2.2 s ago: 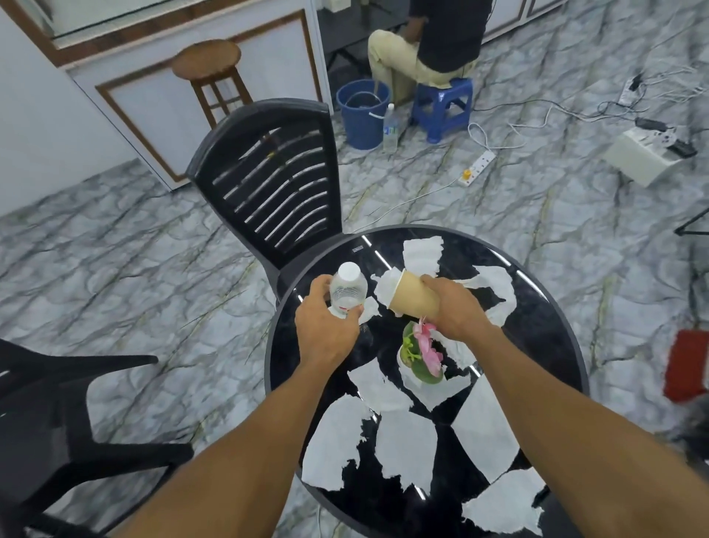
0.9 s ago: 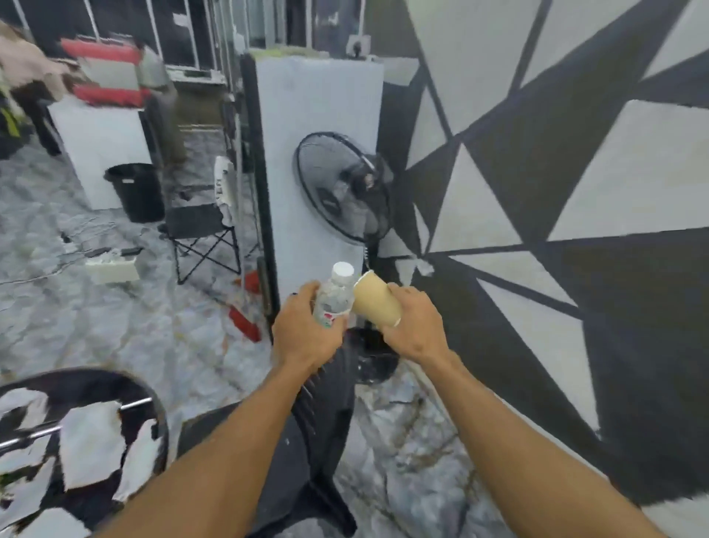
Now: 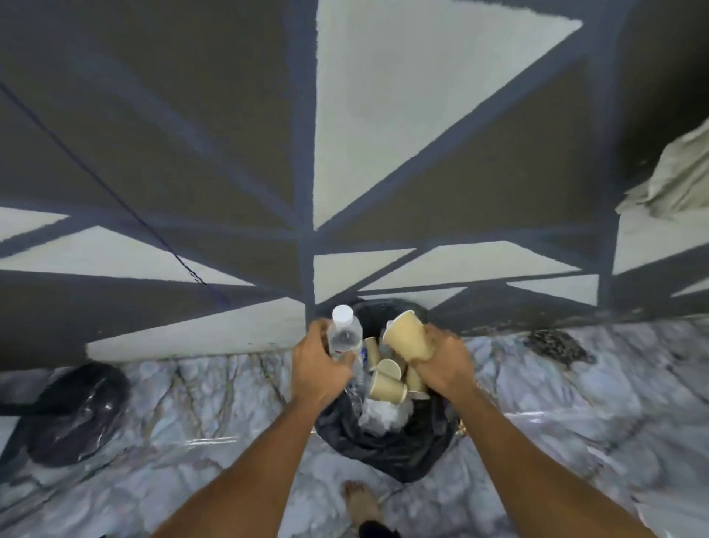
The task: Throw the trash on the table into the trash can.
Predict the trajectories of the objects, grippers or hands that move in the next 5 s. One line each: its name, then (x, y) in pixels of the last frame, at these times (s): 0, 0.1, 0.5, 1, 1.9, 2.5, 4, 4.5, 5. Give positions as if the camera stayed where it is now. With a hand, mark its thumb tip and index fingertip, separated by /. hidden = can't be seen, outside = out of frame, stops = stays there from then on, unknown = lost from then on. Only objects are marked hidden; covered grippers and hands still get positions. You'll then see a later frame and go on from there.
clear plastic bottle with white cap: (345, 334) (354, 336) (364, 337) (371, 412) stops
brown paper cup: (408, 336) (415, 344) (413, 348) (409, 410) stops
left hand: (354, 353)/(335, 325) (367, 351)/(350, 324) (371, 347)/(362, 324) (354, 367)/(352, 355) outside unknown
right hand: (413, 363)/(420, 337) (421, 367)/(430, 340) (418, 361)/(428, 336) (410, 363)/(413, 335) outside unknown

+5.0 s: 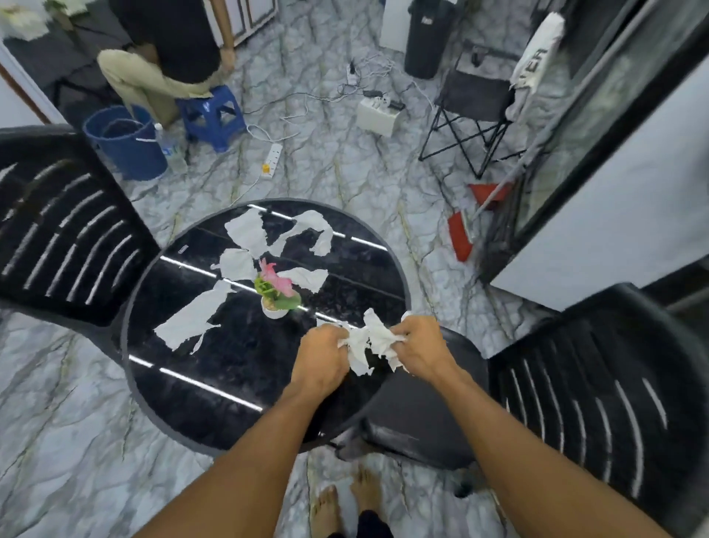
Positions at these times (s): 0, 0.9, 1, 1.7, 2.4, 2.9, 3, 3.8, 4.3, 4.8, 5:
bunch of torn white tissues: (371, 341) outside outside outside outside outside stops
left hand: (338, 351)/(340, 353) outside outside outside outside outside outside (564, 387)/(556, 350) (335, 296)/(342, 288) (206, 301)/(209, 285) (202, 318)/(212, 311)
right hand: (399, 348)/(389, 351) outside outside outside outside outside outside (595, 392)/(581, 358) (382, 294)/(365, 275) (313, 264)/(293, 259) (310, 279)/(295, 276)

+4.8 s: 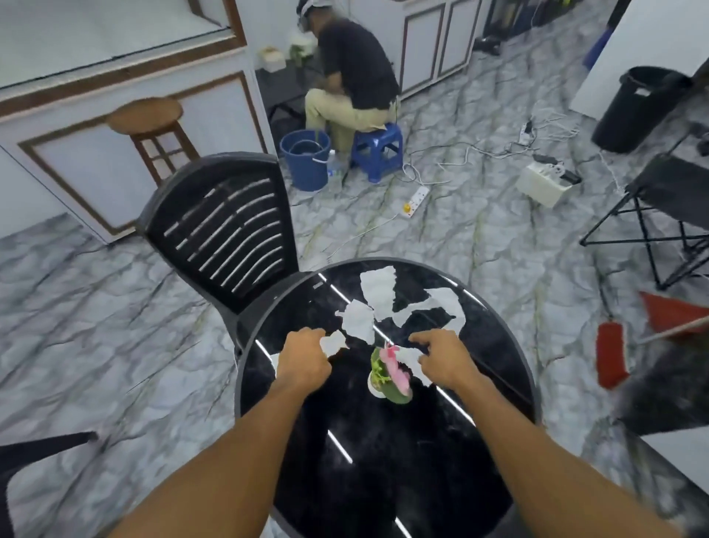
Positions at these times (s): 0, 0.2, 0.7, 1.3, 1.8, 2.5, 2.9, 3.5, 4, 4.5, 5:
bunch of torn white tissues: (378, 307) (378, 307) (389, 308) (389, 306) (428, 303) hidden hidden hidden hidden hidden hidden
left hand: (317, 359)/(324, 341) (306, 366)/(316, 363) (352, 332)/(369, 313) (369, 311)/(381, 301) (417, 299)/(422, 291) outside unknown
right hand: (429, 360)/(410, 344) (419, 369)/(404, 357) (442, 331)/(438, 327) (421, 323)/(410, 310) (446, 314)/(440, 307) unknown

